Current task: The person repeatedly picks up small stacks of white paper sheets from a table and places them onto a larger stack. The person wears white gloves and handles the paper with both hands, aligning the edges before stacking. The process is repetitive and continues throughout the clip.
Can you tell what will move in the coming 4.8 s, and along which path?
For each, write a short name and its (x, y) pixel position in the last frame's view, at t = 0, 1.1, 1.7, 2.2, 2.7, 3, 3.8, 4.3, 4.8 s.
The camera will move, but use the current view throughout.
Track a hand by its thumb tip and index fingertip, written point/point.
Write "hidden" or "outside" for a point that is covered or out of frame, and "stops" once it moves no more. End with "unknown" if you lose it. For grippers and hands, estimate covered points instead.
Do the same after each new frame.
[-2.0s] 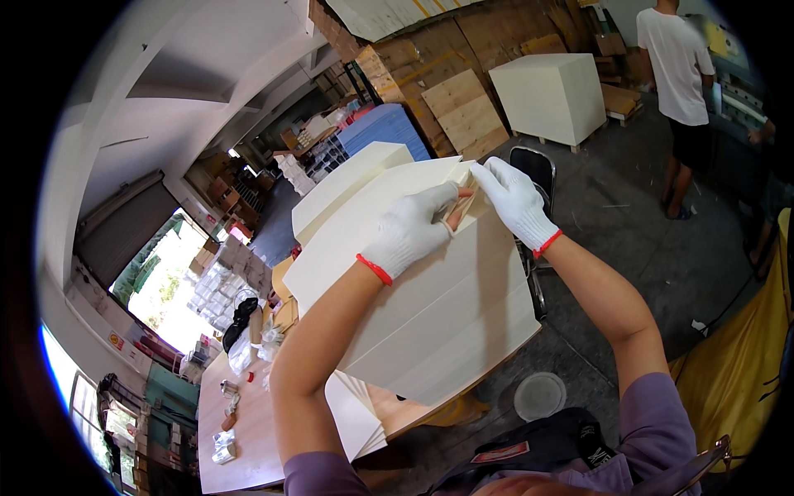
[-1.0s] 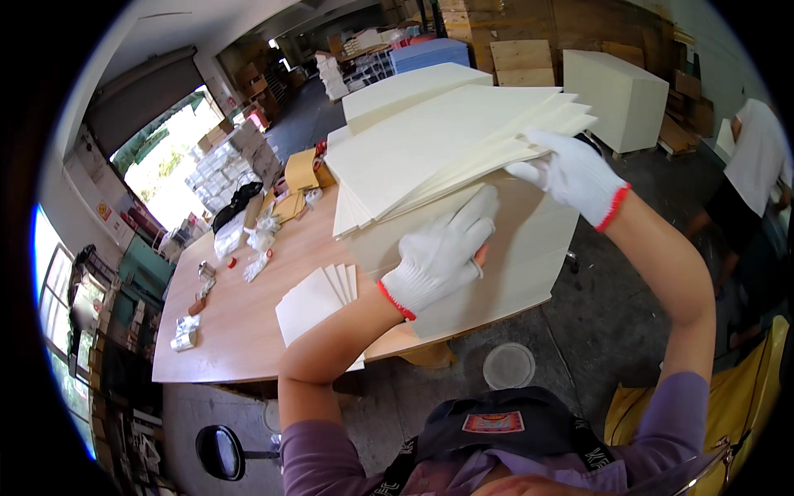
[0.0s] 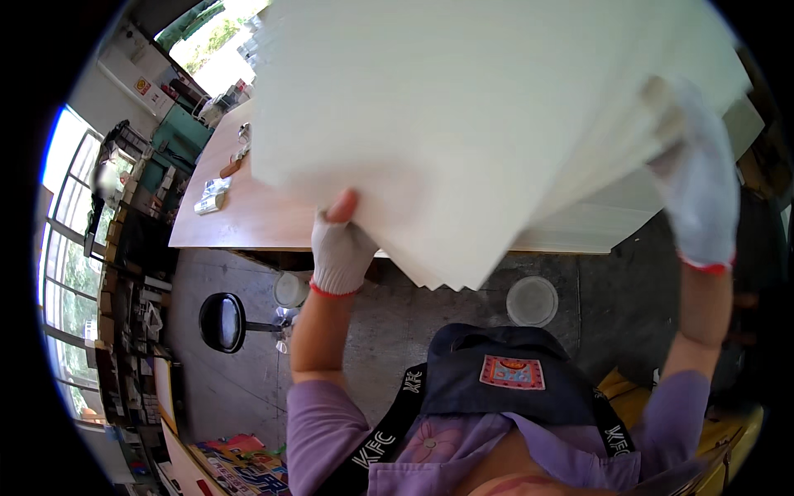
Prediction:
fanned batch of white paper sheets: (459, 105) (364, 195) (393, 205) stops
fanned batch of white paper sheets: hidden (579, 80) (579, 80) (579, 80) (570, 63) stops
left hand: (342, 189)/(347, 157) (363, 239)/(364, 241) (348, 185)/(320, 157) (669, 91)/(676, 85) (673, 112)/(672, 102) (680, 110)/(687, 103) (685, 108)/(691, 90) (685, 119)/(690, 103) (688, 131)/(691, 110)
right hand: (683, 113)/(650, 79) (393, 225)/(401, 234) (525, 262)/(511, 263) (726, 141)/(726, 157) (712, 101)/(715, 120) (726, 105)/(709, 128) (729, 111)/(712, 133) stops

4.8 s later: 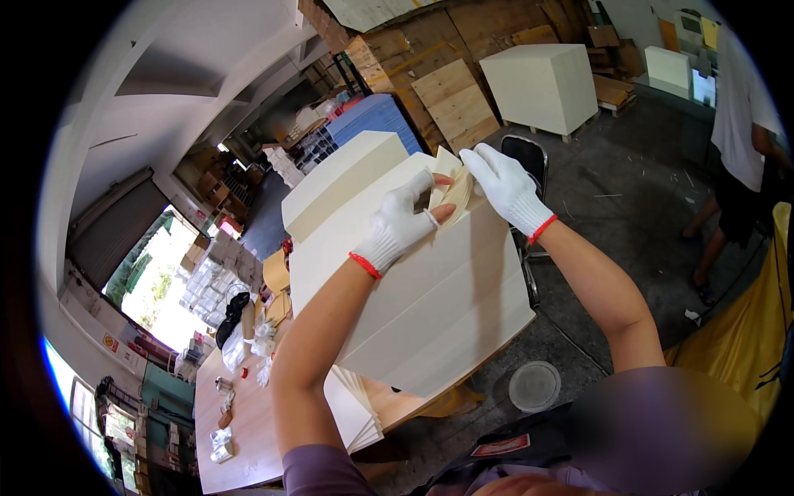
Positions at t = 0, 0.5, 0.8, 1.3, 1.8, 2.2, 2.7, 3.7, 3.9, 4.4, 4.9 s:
left hand: (451, 208)/(446, 185) (438, 202)/(442, 192) (451, 208)/(444, 188) (432, 199)/(447, 193) (453, 213)/(449, 185) (439, 202)/(444, 178) (434, 197)/(447, 187) (452, 207)/(452, 186) (454, 208)/(453, 185) (451, 208)/(453, 191) (443, 217)/(455, 184)

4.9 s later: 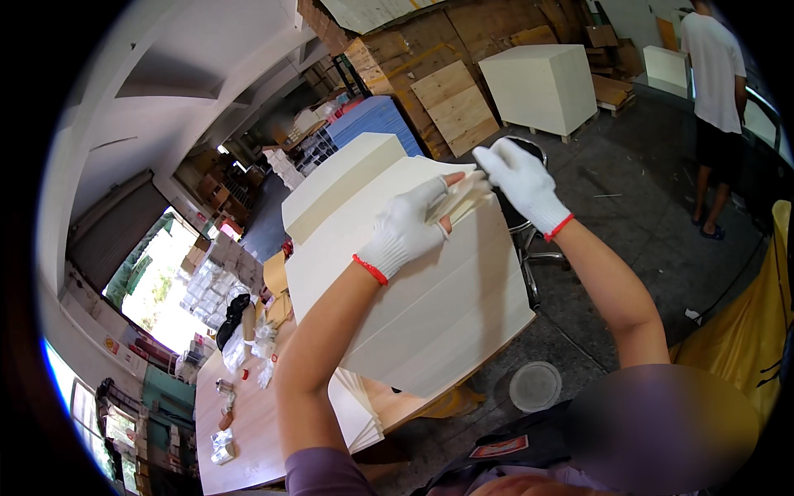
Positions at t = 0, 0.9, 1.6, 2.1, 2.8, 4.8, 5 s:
right hand: (479, 148)/(490, 170) (468, 159)/(478, 176) (471, 159)/(484, 179) (469, 161)/(485, 179) (471, 161)/(487, 179) (466, 163)/(476, 180) (472, 161)/(484, 181)

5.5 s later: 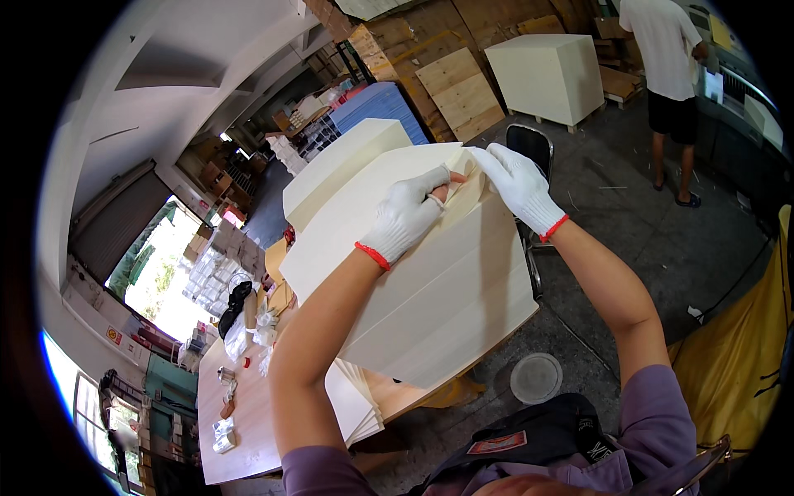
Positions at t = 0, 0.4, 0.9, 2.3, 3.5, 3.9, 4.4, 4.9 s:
fanned batch of white paper sheets: (365, 210) (364, 211) (366, 210) (361, 226) (434, 282) (284, 347) (314, 400) (333, 402)
left hand: (450, 197)/(454, 181) (453, 198)/(455, 182) (460, 203)/(459, 183) (441, 206)/(447, 167) (334, 343)/(354, 333) (286, 438)/(285, 421) (328, 439)/(324, 438) (340, 436)/(338, 435)
right hand: (478, 151)/(491, 170) (478, 150)/(491, 171) (478, 152)/(492, 172) (463, 147)/(454, 151) (546, 211)/(529, 215) (343, 375)/(341, 353) (344, 408)/(352, 410) (364, 406)/(366, 406)

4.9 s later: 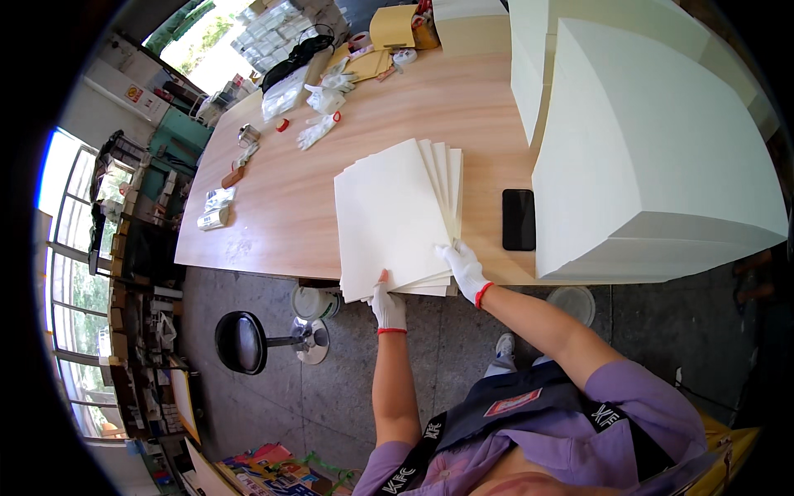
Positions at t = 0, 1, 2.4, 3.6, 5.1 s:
fanned batch of white paper sheets: (392, 219) (390, 211) (575, 324) stops
thin batch of white paper sheets: (670, 130) (670, 130) (605, 64) stops
left hand: (382, 270)/(377, 265) (377, 258)/(375, 262) (756, 180)/(752, 166) (774, 185)/(777, 165) (777, 201)/(776, 183)
right hand: (438, 248)/(436, 248) (562, 333)/(553, 332) (782, 210)/(781, 215) unknown

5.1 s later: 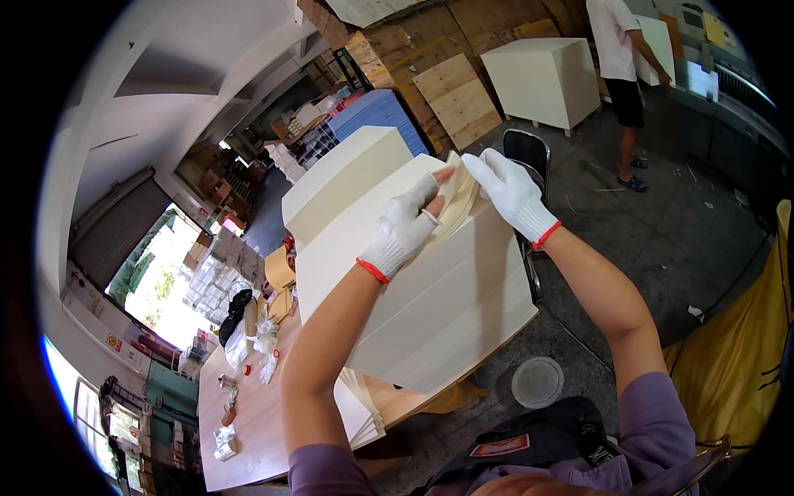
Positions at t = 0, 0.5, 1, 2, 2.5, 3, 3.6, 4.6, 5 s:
left hand: (444, 204)/(447, 187) (449, 213)/(450, 190) (450, 197)/(446, 168) (436, 200)/(449, 182) (440, 201)/(450, 193) (455, 211)/(450, 193) (459, 214)/(452, 193) (454, 215)/(456, 193) (444, 208)/(449, 178)
right hand: (469, 157)/(482, 179) (470, 158)/(482, 179) (472, 163)/(482, 180) (477, 183)/(507, 189) (464, 161)/(479, 179) (473, 159)/(481, 180) stops

